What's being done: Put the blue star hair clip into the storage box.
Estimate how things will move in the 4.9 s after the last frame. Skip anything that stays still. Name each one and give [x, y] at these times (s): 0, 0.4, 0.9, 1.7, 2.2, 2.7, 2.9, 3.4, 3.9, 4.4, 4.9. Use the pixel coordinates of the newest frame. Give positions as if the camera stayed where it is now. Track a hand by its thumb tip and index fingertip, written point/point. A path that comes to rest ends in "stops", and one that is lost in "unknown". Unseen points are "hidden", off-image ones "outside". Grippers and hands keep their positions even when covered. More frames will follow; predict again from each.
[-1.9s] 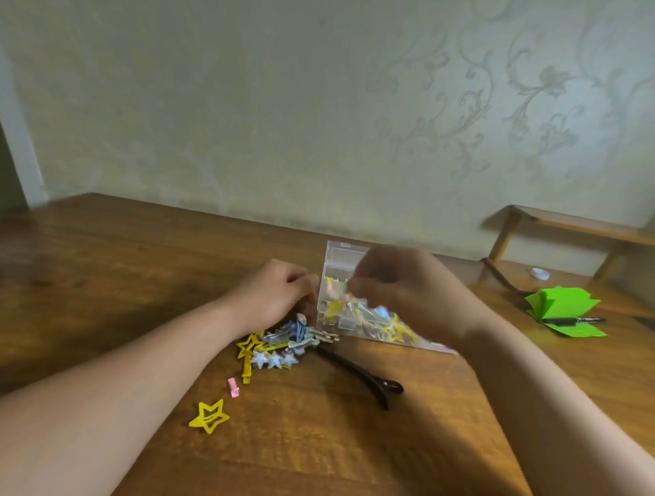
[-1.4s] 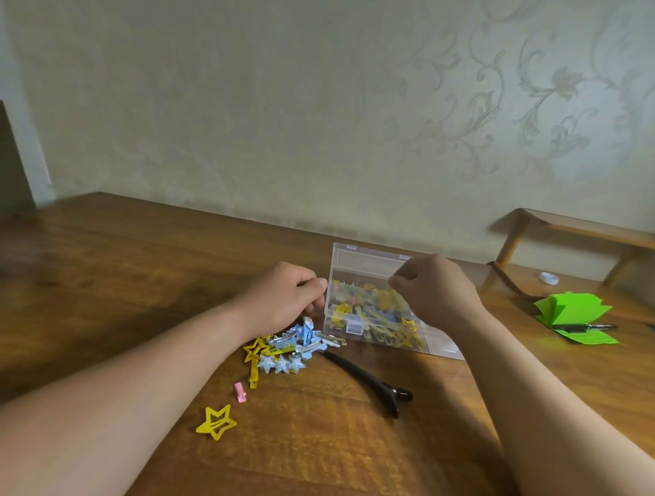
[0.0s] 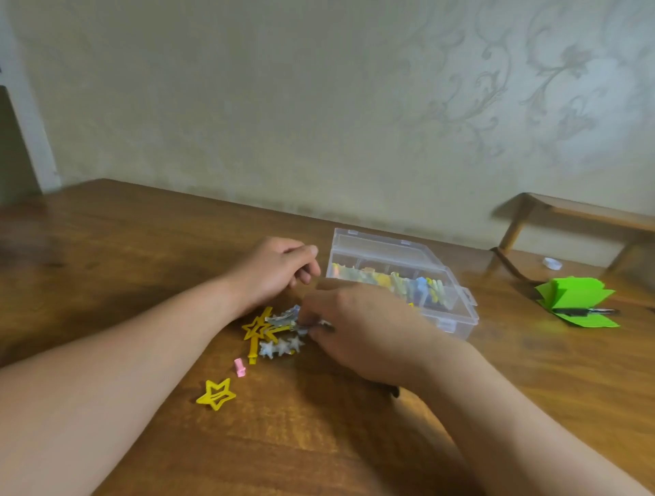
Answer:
light blue hair clip: [310, 326] [360, 249] hidden hidden hidden hidden hidden hidden hidden hidden hidden
blue three-star hair clip: [281, 347] [281, 347] [281, 347] [281, 347] [275, 347] [278, 333] [283, 327] [360, 271] [443, 297] hidden hidden
right hand: [314, 323]/[299, 318] [366, 258]/[360, 243] [433, 302]/[435, 298] [358, 275]/[358, 281] [278, 350]/[270, 338] [293, 328]/[274, 319] [298, 323]/[276, 313] [369, 255]/[366, 248] [447, 290]/[447, 290] [438, 302]/[445, 304] [356, 287]/[354, 280]

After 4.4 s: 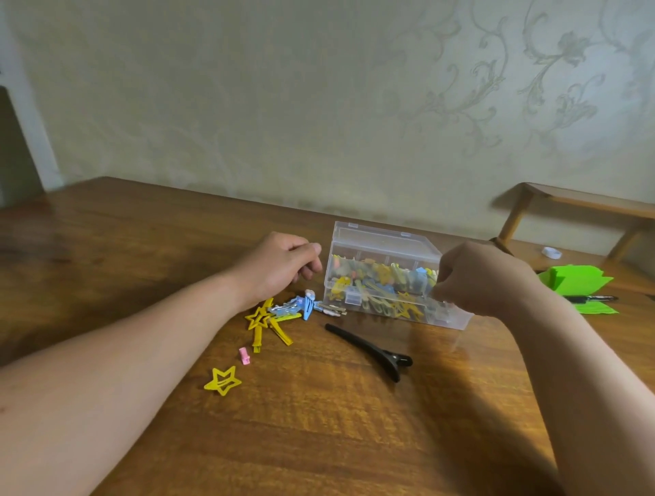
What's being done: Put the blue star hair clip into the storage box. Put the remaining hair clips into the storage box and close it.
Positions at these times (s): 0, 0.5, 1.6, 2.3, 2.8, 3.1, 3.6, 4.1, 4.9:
silver hair clip: [332, 309] [332, 309] [329, 311] [448, 243] hidden hidden hidden hidden hidden
right hand: [438, 291]/[445, 292] [356, 277]/[355, 270] [323, 313]/[321, 314] [456, 244]/[461, 237] [446, 287]/[442, 286] [446, 291]/[448, 292] [405, 256]/[419, 264] [241, 368]/[237, 355] [301, 273]/[297, 277]

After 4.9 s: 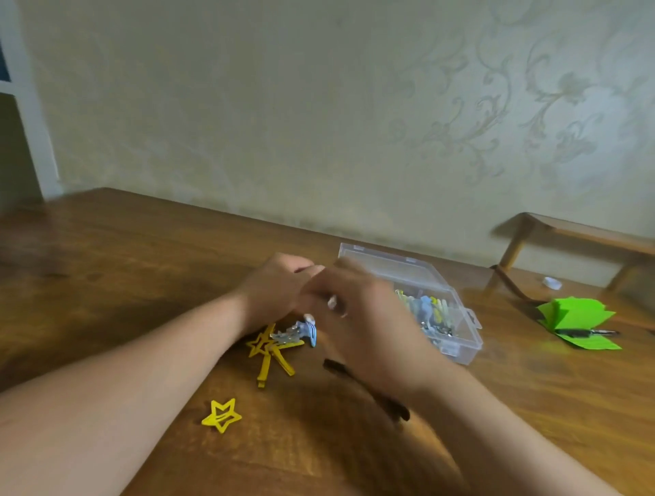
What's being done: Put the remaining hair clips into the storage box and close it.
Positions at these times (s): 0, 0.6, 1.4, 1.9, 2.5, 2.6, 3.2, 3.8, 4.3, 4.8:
yellow star snap clip: [221, 415] [221, 415] [221, 415] [220, 412] [412, 280] [412, 294] hidden hidden hidden hidden
left hand: [328, 273]/[315, 297] [320, 266]/[320, 295] [317, 267]/[318, 292] [310, 257]/[317, 280] [313, 262]/[319, 286] [312, 262]/[318, 287] [312, 262]/[319, 287] [333, 286]/[339, 284] [303, 249]/[309, 255] [312, 257]/[317, 263]
right hand: [307, 300]/[303, 304] [347, 271]/[341, 278] [332, 276]/[316, 278] [220, 425]/[212, 394] [417, 277]/[418, 276] [423, 293]/[421, 291] [409, 317]/[402, 323] [380, 289]/[382, 300] [311, 317]/[300, 311] [288, 333]/[286, 325]

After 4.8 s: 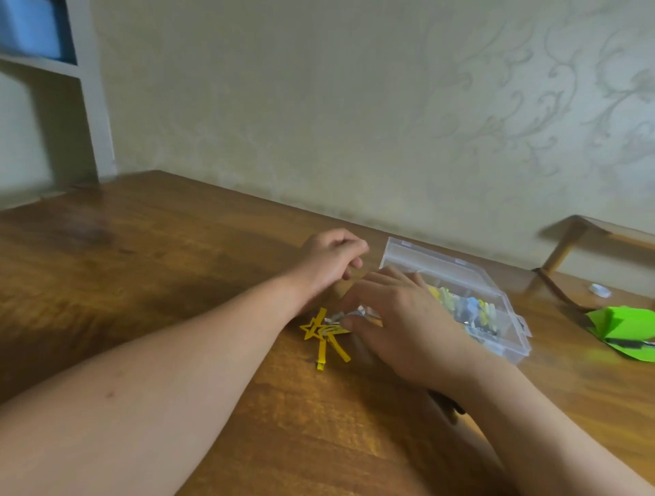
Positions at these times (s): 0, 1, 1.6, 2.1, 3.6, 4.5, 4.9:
yellow teardrop snap clip: [337, 330] [337, 330] [337, 330] [337, 330] [337, 330] [337, 330] [320, 335]
left hand: [361, 248]/[364, 254] [374, 263]/[388, 273] [369, 248]/[376, 257] [362, 242]/[370, 254] [359, 245]/[369, 258] [361, 246]/[367, 261] [366, 244]/[370, 259]
right hand: [343, 321]/[341, 313] [452, 291]/[453, 290] [419, 280]/[415, 282] [354, 312]/[336, 305] [484, 285]/[478, 285] [404, 288]/[396, 291] [331, 333]/[319, 331]

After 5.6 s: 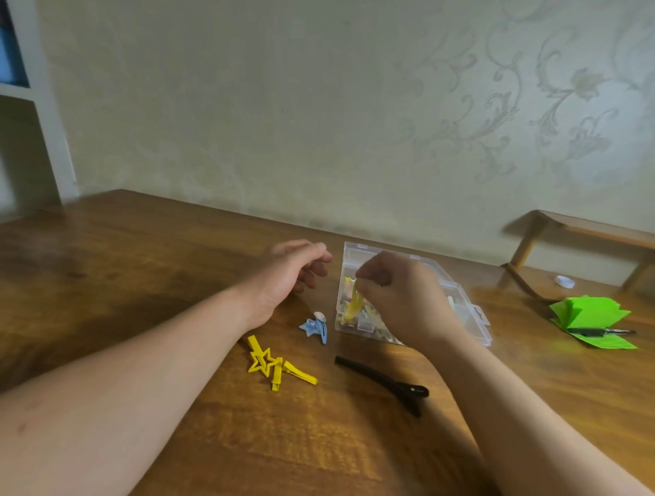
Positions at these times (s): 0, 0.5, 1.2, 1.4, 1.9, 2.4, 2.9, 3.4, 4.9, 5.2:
yellow teardrop snap clip: [355, 301] [341, 319] stops
yellow bar hair clip: [301, 373] [301, 373] [287, 369] [296, 346] [435, 320] hidden hidden hidden hidden hidden
yellow bar clip with star: [261, 360] [261, 360] [261, 360] [261, 360] [261, 360] [261, 360] [261, 360] [258, 351] [416, 310] hidden
right hand: [366, 279]/[359, 275] [373, 272]/[359, 269] [291, 363]/[290, 359] [306, 344]/[303, 341] [430, 306]/[428, 304] [425, 308]/[424, 309] [315, 321]/[311, 324] [248, 361]/[266, 346] [421, 304]/[424, 305] [428, 305]/[430, 306]

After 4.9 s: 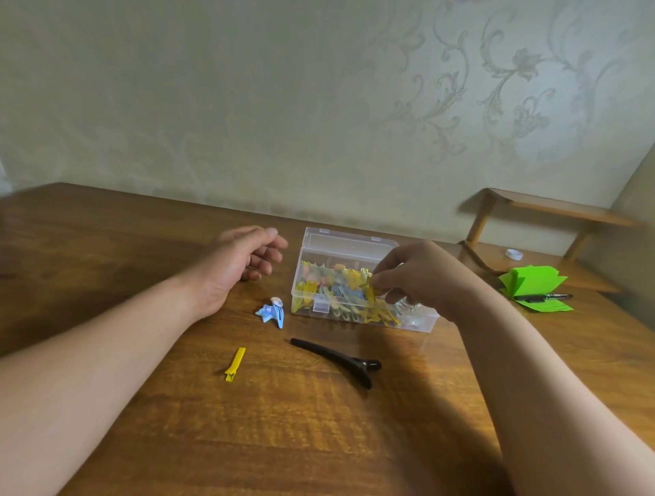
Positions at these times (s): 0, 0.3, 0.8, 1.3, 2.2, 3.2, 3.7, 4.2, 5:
blue star hair clip: [266, 313] [266, 313] [266, 313] [266, 313] [257, 319] [416, 297] [412, 298] stops
blue snap clip with white charm: [278, 312] [278, 312] [278, 312] [278, 312] [278, 312] [278, 312] [278, 312] [272, 322] [395, 268]
right hand: [376, 282]/[379, 283] [383, 283]/[385, 284] [359, 270]/[364, 276] [266, 309]/[261, 301] [263, 315]/[255, 308] [427, 288]/[420, 291] [320, 273]/[305, 277] [288, 314]/[311, 321] [413, 265]/[406, 269]

